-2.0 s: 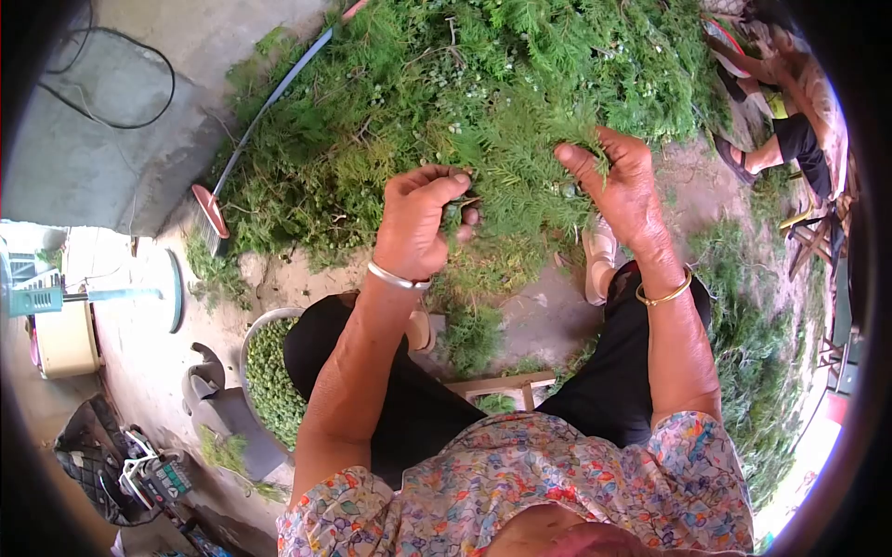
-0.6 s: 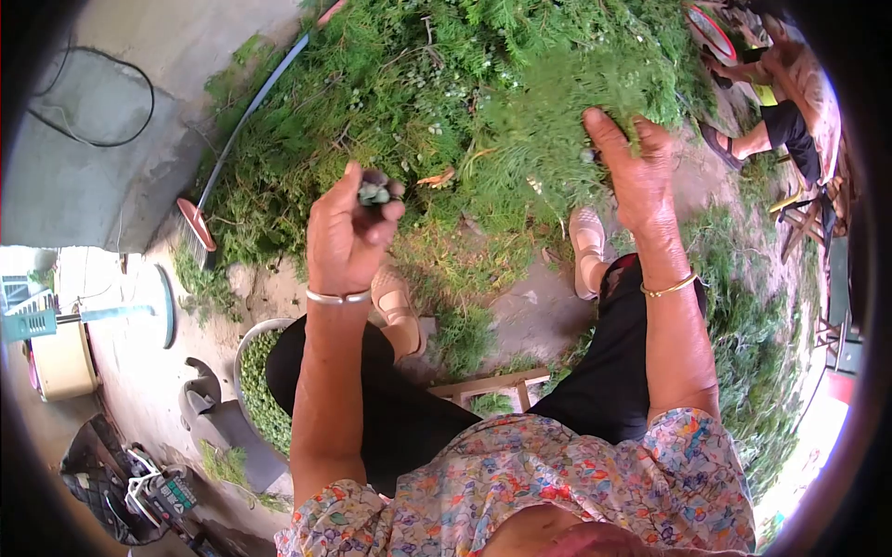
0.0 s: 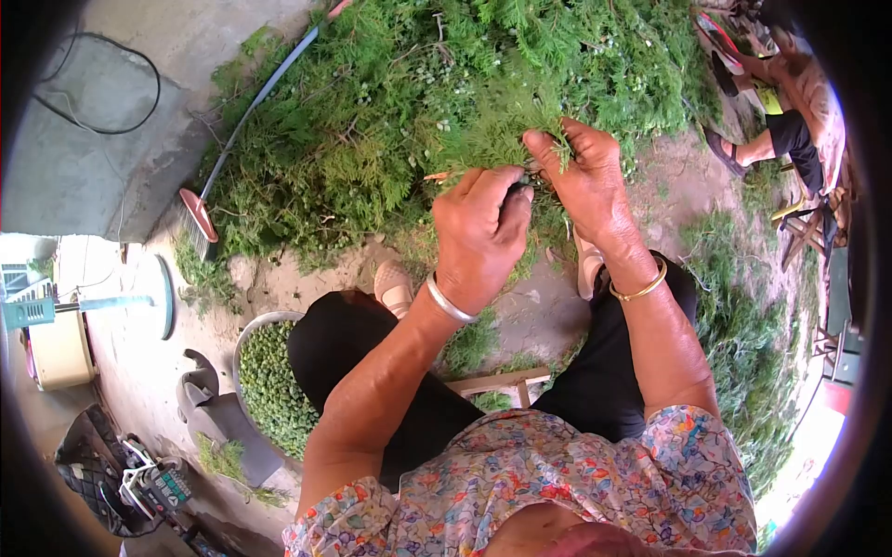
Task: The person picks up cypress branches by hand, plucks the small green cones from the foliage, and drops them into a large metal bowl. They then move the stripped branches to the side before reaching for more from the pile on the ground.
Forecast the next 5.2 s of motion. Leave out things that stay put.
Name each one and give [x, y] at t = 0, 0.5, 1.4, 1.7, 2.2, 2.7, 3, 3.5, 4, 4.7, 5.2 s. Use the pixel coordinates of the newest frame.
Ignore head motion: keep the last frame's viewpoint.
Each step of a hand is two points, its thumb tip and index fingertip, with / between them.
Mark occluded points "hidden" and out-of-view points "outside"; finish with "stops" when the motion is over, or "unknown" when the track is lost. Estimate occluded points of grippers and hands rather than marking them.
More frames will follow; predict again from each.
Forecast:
small cypress sprig: [513, 132] [524, 141] [477, 193] [493, 196] [646, 178] [707, 290] [710, 328] [766, 355] hidden hidden hidden
handful of small green cones: [516, 189] [422, 183] hidden hidden [239, 315] hidden hidden hidden hidden hidden hidden
left hand: [523, 185]/[519, 164] [401, 147]/[438, 152] [438, 182]/[458, 158] [428, 168]/[471, 161] [216, 303]/[230, 283] [271, 419]/[269, 415] [242, 378]/[245, 374] [287, 299]/[283, 287] [403, 178]/[394, 169] [420, 129]/[420, 121] [406, 106]/[413, 98]
right hand: [525, 141]/[542, 151] [567, 116]/[564, 122] [554, 209]/[519, 151] [554, 186]/[543, 146] [660, 228]/[644, 199] [706, 332]/[710, 300] [695, 373]/[696, 353] [759, 377]/[755, 375] [639, 199]/[635, 177] [541, 202]/[555, 193] [543, 184]/[553, 177]

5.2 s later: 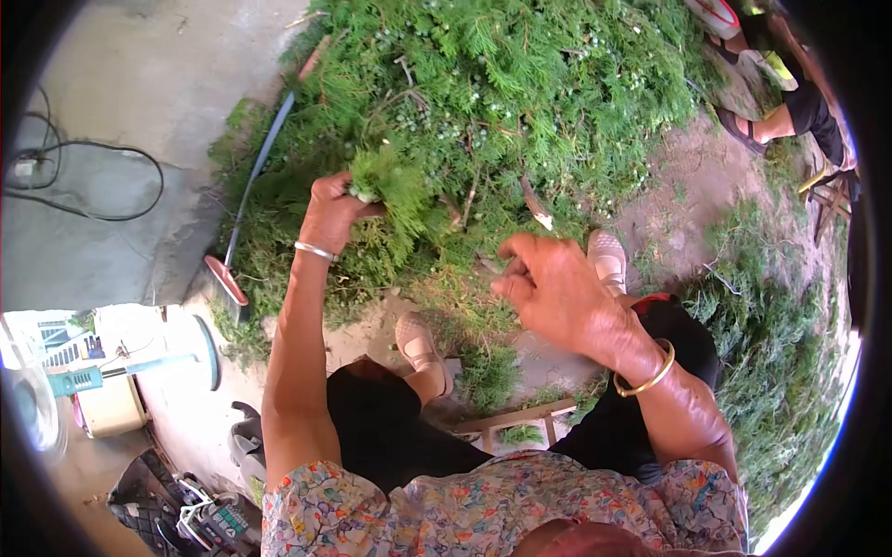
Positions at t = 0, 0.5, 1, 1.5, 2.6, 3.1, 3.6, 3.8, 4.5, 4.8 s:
forked cypress branch: [387, 192] [337, 165] [413, 186] [394, 185] [431, 230] [426, 247] [438, 267] [443, 270] [476, 188] [520, 170]
handful of small green cones: hidden hidden hidden hidden [350, 222] [257, 237] [391, 217] [390, 222] [243, 237] [277, 244]
left hand: [370, 193]/[376, 182] [290, 218]/[336, 213] [323, 222]/[328, 225] [347, 217]/[339, 208] [362, 213]/[355, 206] [236, 205]/[255, 202] [407, 222]/[388, 214] [408, 228]/[395, 225] [224, 219]/[233, 215] [257, 219]/[273, 207]
right hand: [504, 281]/[518, 266] [452, 267]/[469, 195] [439, 230]/[443, 219] [449, 229]/[440, 218] [467, 266]/[452, 255] [482, 290]/[468, 280] [488, 306]/[473, 292] [488, 308]/[474, 295] [490, 222]/[500, 215] [532, 141]/[535, 126]

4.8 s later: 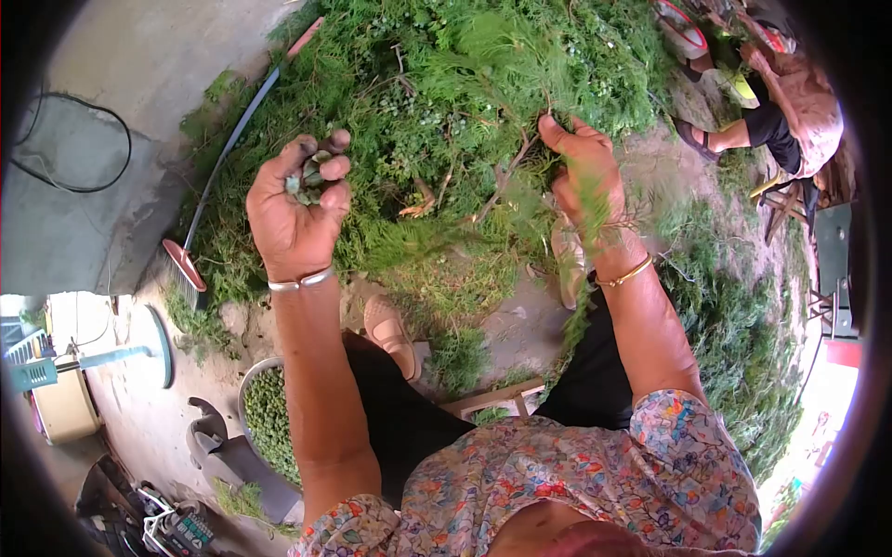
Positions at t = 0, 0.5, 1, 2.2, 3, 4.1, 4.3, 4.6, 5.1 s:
forked cypress branch: [527, 139] [533, 155] [535, 140] [476, 168] [467, 141] [486, 169] [488, 173] [495, 171] [481, 171]
handful of small green cones: [307, 177] [380, 210] [448, 243] hidden hidden hidden hidden hidden [408, 209]
left hand: [290, 148]/[310, 138] [416, 165]/[422, 169] [451, 184]/[480, 224] [498, 251]/[497, 246] [428, 160]/[426, 150] [459, 171]/[449, 181] [469, 174]/[461, 179] [426, 158]/[407, 150] [412, 169]/[416, 175]
right hand: [543, 115]/[540, 107] [542, 139]/[541, 141] [558, 110]/[540, 123] [468, 183]/[473, 152] [510, 161]/[496, 187] [489, 198]/[487, 191] [493, 182]/[494, 175] [499, 182]/[507, 168] [484, 196]/[490, 188]

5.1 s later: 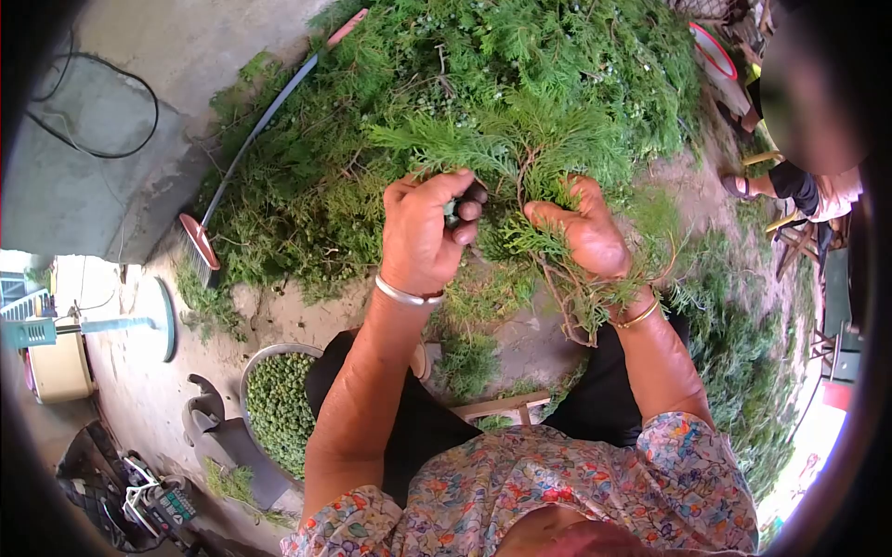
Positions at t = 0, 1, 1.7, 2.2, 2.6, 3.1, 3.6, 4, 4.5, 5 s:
forked cypress branch: [527, 181] [522, 187] [535, 194] [528, 198] [537, 202] [534, 203] [543, 197] [554, 161] [546, 171] [505, 173]
handful of small green cones: [454, 210] hidden hidden hidden [489, 215] [424, 190] [347, 164] [419, 191] hidden hidden
left hand: [463, 171]/[465, 177] [473, 184]/[463, 153] [497, 215]/[492, 190] [497, 208]/[488, 197] [508, 229]/[500, 202] [506, 221]/[499, 214] [353, 136]/[374, 139] [404, 145]/[427, 153] [535, 199]/[521, 215] [518, 201]/[506, 197]
right hand: [528, 205]/[533, 199] [523, 221]/[516, 200] [527, 231]/[537, 206] [540, 230]/[540, 205] [538, 238]/[547, 205] [532, 231]/[537, 202] [547, 224]/[553, 208] [562, 170]/[553, 170] [533, 180]/[541, 180] [531, 182]/[536, 163]

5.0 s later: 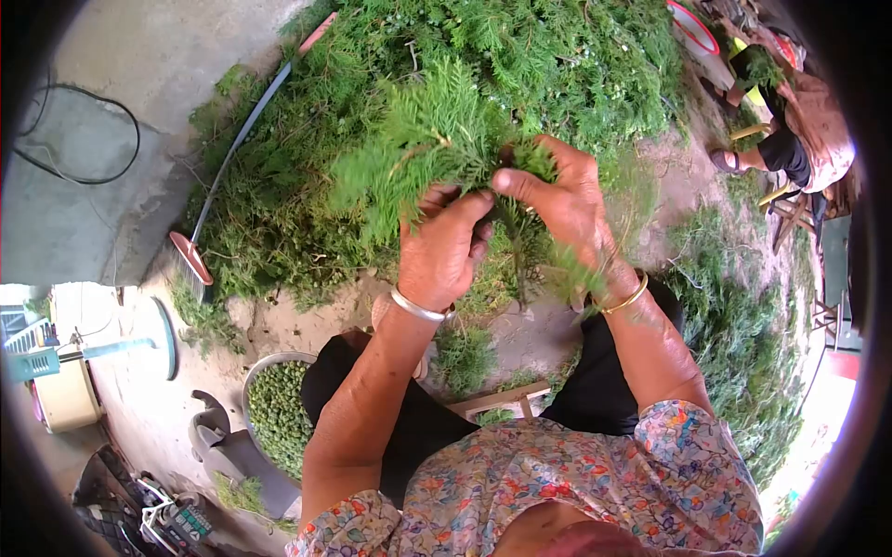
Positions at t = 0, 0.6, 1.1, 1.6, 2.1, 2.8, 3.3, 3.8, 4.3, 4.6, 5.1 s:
forked cypress branch: [474, 167] [486, 162] [487, 170] [484, 189] [485, 171] [492, 214] [560, 172] [737, 298] [731, 359] hidden hidden
handful of small green cones: hidden hidden hidden hidden [412, 196] [376, 196] [350, 197] [342, 319] [424, 411] [397, 434] [286, 456]
left hand: [489, 195]/[477, 192] [492, 190]/[477, 190] [509, 220]/[496, 234] [450, 185]/[439, 171] [410, 165]/[409, 163] [449, 168]/[456, 155] [315, 151]/[351, 169] [315, 279]/[344, 280] [404, 392]/[429, 389] [356, 424]/[402, 398] [256, 450]/[267, 441]
right hand: [501, 174]/[506, 154] [520, 188]/[518, 160] [518, 161]/[518, 168] [496, 190]/[512, 190] [504, 179]/[491, 167] [494, 223]/[494, 201] [583, 147]/[546, 158] [768, 274]/[737, 249] [744, 376]/[747, 380] [694, 395]/[691, 405] [648, 384]/[649, 387]

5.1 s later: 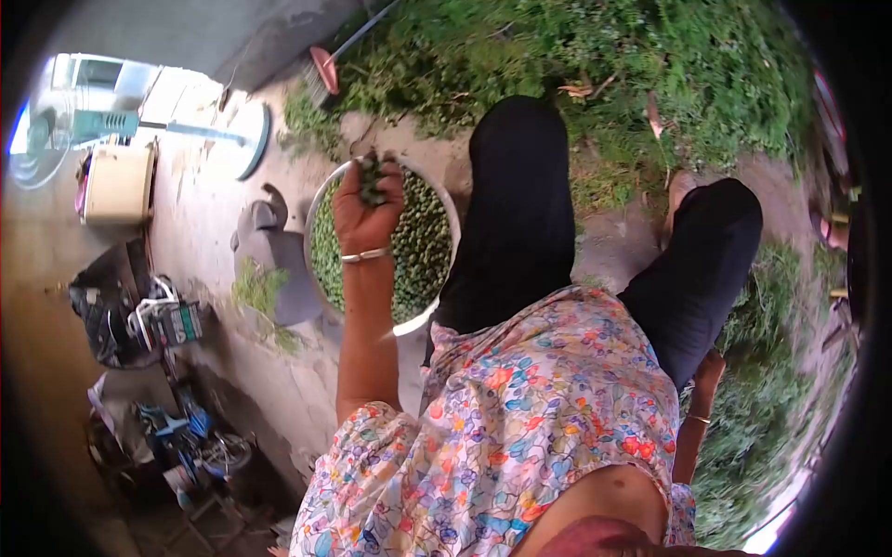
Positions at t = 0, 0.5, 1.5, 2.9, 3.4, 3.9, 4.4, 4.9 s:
yellow-green cypress sprig: hidden hidden hidden hidden hidden [452, 83] [440, 90] [498, 6]
left hand: [344, 162]/[365, 154] [287, 243]/[317, 240] [381, 219]/[356, 210] [474, 168]/[470, 165] [406, 160]/[411, 154] [458, 91]/[453, 106] [454, 111]/[454, 113] [493, 39]/[498, 42]
right hand: [700, 349]/[698, 355] [701, 332]/[700, 337] [709, 326]/[710, 331] [629, 112]/[629, 107] [619, 109]/[617, 98] [617, 112]/[617, 100] [618, 116]/[618, 102] [623, 86]/[625, 81]

